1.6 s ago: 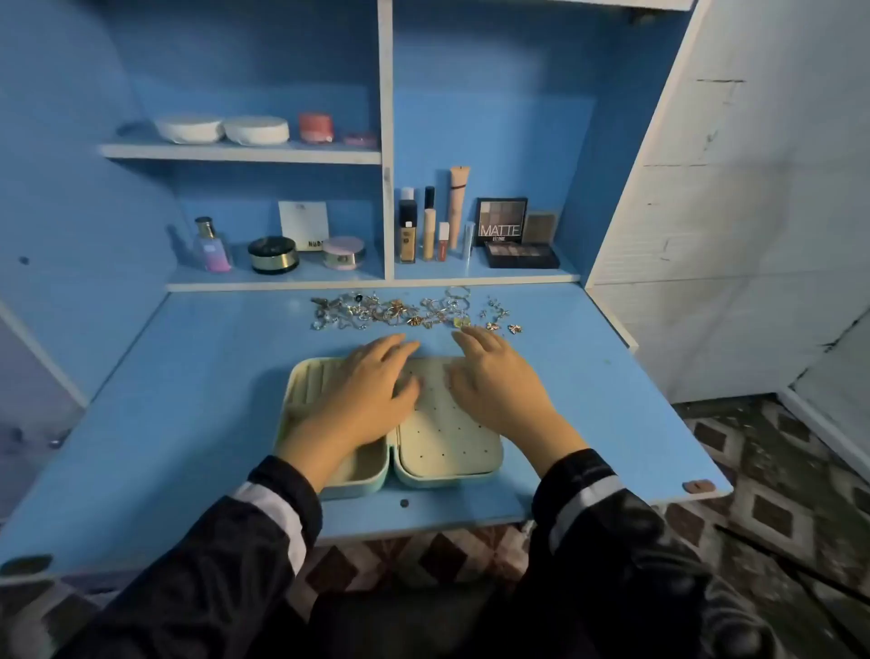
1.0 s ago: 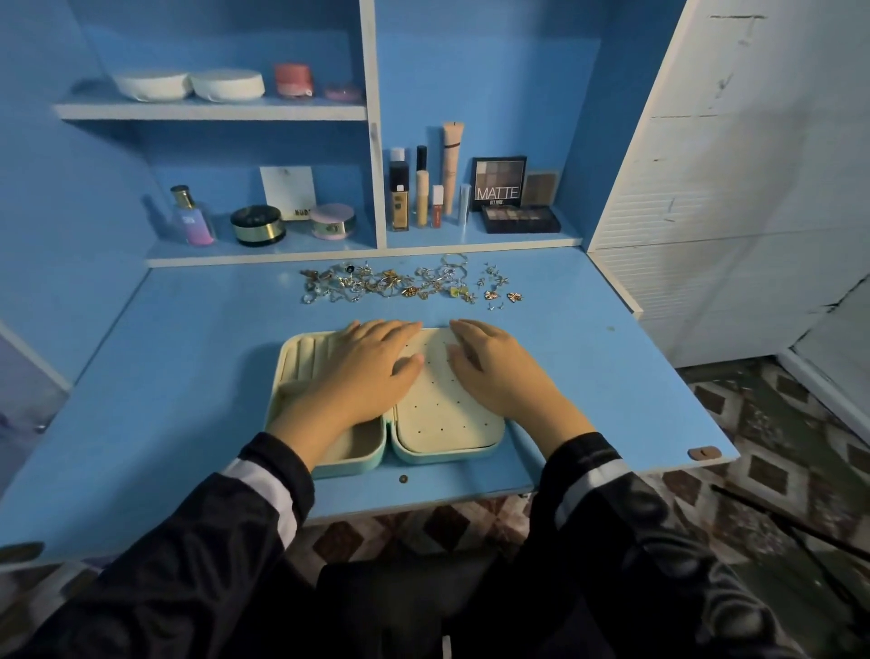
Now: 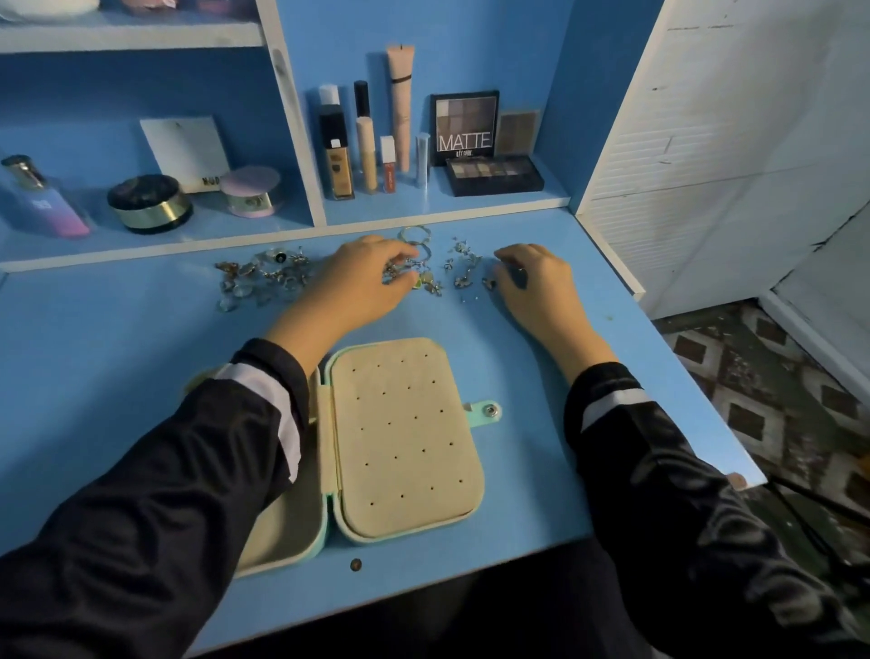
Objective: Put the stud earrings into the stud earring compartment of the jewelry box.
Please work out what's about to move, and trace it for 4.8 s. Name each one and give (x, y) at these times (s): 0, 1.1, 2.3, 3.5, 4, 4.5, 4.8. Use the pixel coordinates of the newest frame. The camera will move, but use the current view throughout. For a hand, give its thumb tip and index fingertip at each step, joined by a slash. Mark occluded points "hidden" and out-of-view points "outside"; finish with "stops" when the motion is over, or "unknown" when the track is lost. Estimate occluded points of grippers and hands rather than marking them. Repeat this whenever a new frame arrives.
green gem stud earring: (419, 283) (416, 278) (417, 279) (402, 360) (404, 356) (407, 344) (407, 345)
left hand: (413, 272)/(415, 252) (411, 283)/(419, 274) (412, 281)/(415, 276) (398, 354)/(404, 351) (400, 350)/(406, 343) (402, 338)/(408, 331) (402, 338)/(412, 330)
right hand: (499, 269)/(500, 257) (480, 240)/(471, 234) (480, 234)/(475, 235) (452, 346)/(445, 349) (450, 335)/(442, 334) (445, 330)/(438, 325) (446, 331)/(438, 324)

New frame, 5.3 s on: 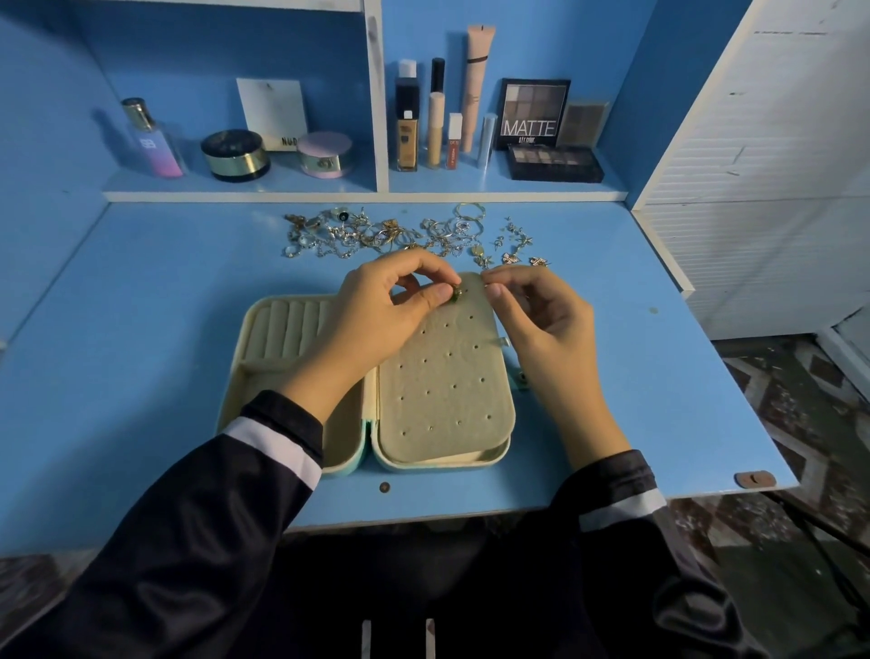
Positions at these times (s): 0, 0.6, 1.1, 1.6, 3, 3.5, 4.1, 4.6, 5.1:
beige perforated earring panel: (444, 372) (444, 373) (445, 373) (445, 372) (402, 347) (391, 347) stops
green gem stud earring: (455, 292) (457, 293) (457, 297) (459, 294) (395, 258) (382, 256) stops
left hand: (449, 288)/(459, 279) (445, 292)/(456, 284) (447, 295)/(458, 287) (447, 293)/(458, 284) (388, 252)/(397, 218) (372, 251)/(378, 213) stops
right hand: (494, 290)/(487, 284) (495, 289)/(487, 285) (495, 291)/(488, 286) (496, 292)/(488, 285) (435, 250)/(428, 245) (408, 253)/(404, 246) (405, 251)/(399, 245) stops

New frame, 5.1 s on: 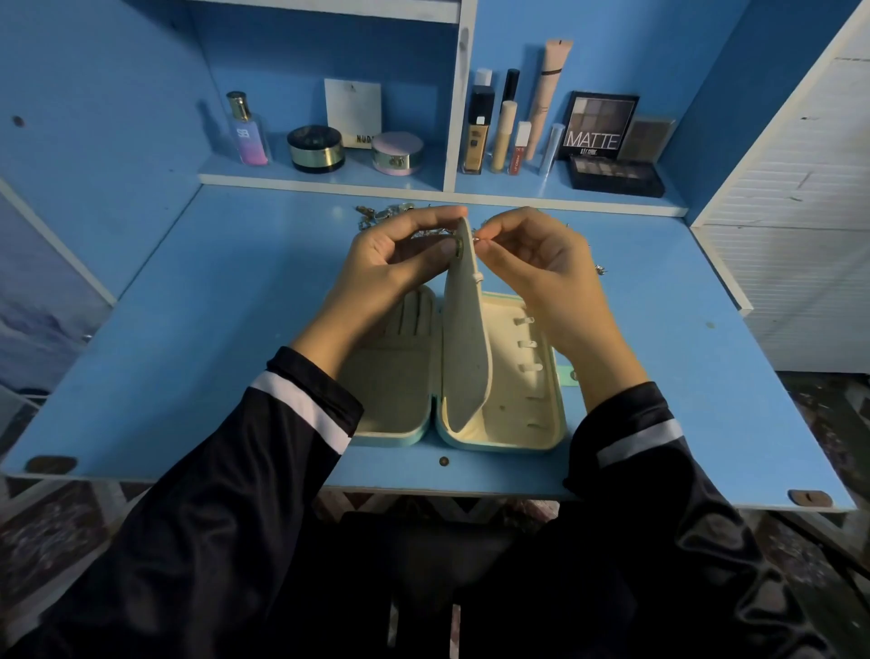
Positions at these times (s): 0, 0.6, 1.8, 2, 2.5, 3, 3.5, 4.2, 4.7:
beige perforated earring panel: (466, 329) (466, 330) (464, 329) (465, 332) (502, 351) (503, 373) stops
green gem stud earring: (458, 247) (458, 248) (457, 247) (459, 246) (524, 309) stops
left hand: (452, 245)/(461, 212) (453, 243)/(459, 210) (450, 247)/(459, 214) (454, 245)/(463, 212) (508, 286)/(516, 245) (519, 320)/(527, 286) (527, 281)/(529, 288) (534, 250)/(540, 246) (533, 245)/(535, 245)
right hand: (479, 246)/(478, 240) (479, 246)/(476, 236) (476, 247)/(473, 231) (497, 234)/(493, 212) (545, 280)/(535, 254) (550, 333)/(541, 309) (566, 308)/(562, 296) (601, 249)/(598, 243) (591, 238)/(584, 236)

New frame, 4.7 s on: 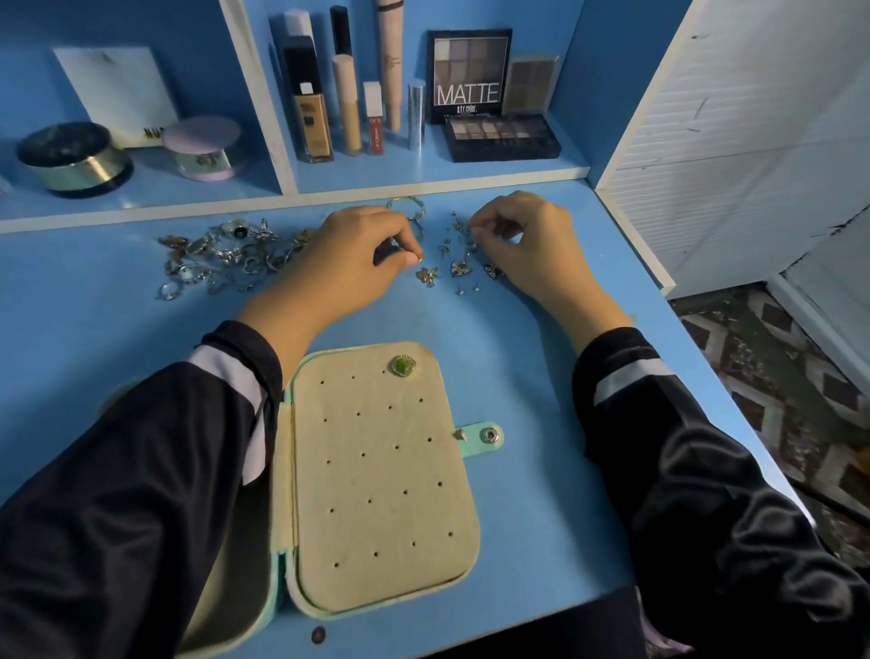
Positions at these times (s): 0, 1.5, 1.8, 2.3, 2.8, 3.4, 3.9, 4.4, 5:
green gem stud earring: (419, 258) (418, 237) (420, 239) (417, 244) (397, 255) (391, 379) (393, 403) (398, 407) (400, 394)
left hand: (412, 253)/(415, 252) (410, 237)/(417, 232) (411, 238)/(419, 231) (409, 239)/(418, 234) (390, 251)/(398, 244) (386, 368)/(390, 369) (391, 385)/(397, 390) (396, 395)/(406, 392) (394, 385)/(408, 376)
right hand: (483, 230)/(474, 228) (476, 210)/(469, 210) (466, 212)/(457, 206) (464, 214)/(456, 215) (468, 226)/(463, 226) (458, 359)/(447, 365) (456, 367)/(446, 371) (455, 363)/(443, 357) (452, 370)/(443, 359)

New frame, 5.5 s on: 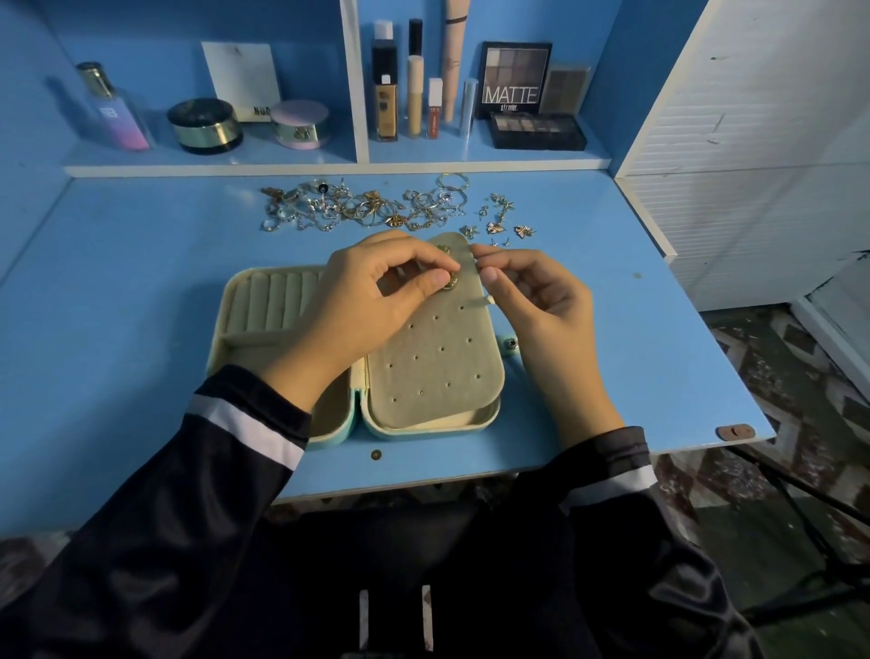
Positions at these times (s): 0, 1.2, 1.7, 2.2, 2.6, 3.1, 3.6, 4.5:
beige perforated earring panel: (434, 337) (401, 321) (388, 321) (381, 320) (379, 320) (378, 321) (371, 319) (370, 318)
green gem stud earring: (450, 281) (401, 252) (382, 249) (370, 247) (368, 248) (366, 248) (357, 248) (356, 247)
left hand: (446, 275)/(455, 264) (398, 243)/(416, 206) (377, 244)/(389, 202) (372, 241)/(377, 198) (371, 241)/(374, 203) (369, 239)/(370, 200) (362, 237)/(365, 199) (357, 239)/(355, 199)
right hand: (489, 277)/(481, 265) (447, 261)/(442, 250) (415, 249)/(406, 239) (401, 257)/(391, 243) (397, 256)/(391, 244) (395, 255)/(384, 241) (385, 254)/(381, 242) (377, 252)/(373, 242)

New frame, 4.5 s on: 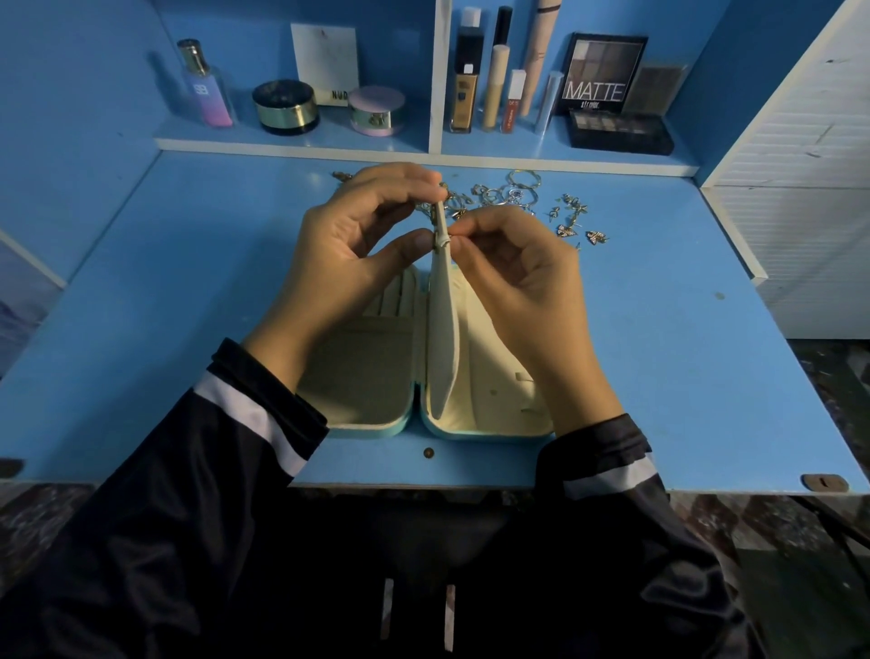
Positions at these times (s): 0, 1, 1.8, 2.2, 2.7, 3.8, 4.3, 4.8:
beige perforated earring panel: (442, 315) (448, 316) (494, 336) (494, 354) stops
green gem stud earring: (435, 240) (442, 242) (518, 276) (518, 308) stops
small metallic stud earring: (538, 232) (538, 232) (538, 232) (538, 232) (538, 232) (538, 232) (542, 211) (527, 205)
left hand: (435, 232)/(438, 191) (441, 236)/(452, 188) (515, 272)/(520, 228) (519, 296)/(521, 258) (524, 266)/(525, 263) (535, 230)/(536, 229) (537, 208)/(541, 209) (532, 190)/(531, 200)
right hand: (453, 247)/(451, 237) (470, 244)/(461, 222) (557, 291)/(541, 259) (545, 328)/(542, 298) (567, 298)/(560, 279) (610, 245)/(602, 235) (605, 220)/(601, 215) (585, 214)/(576, 207)

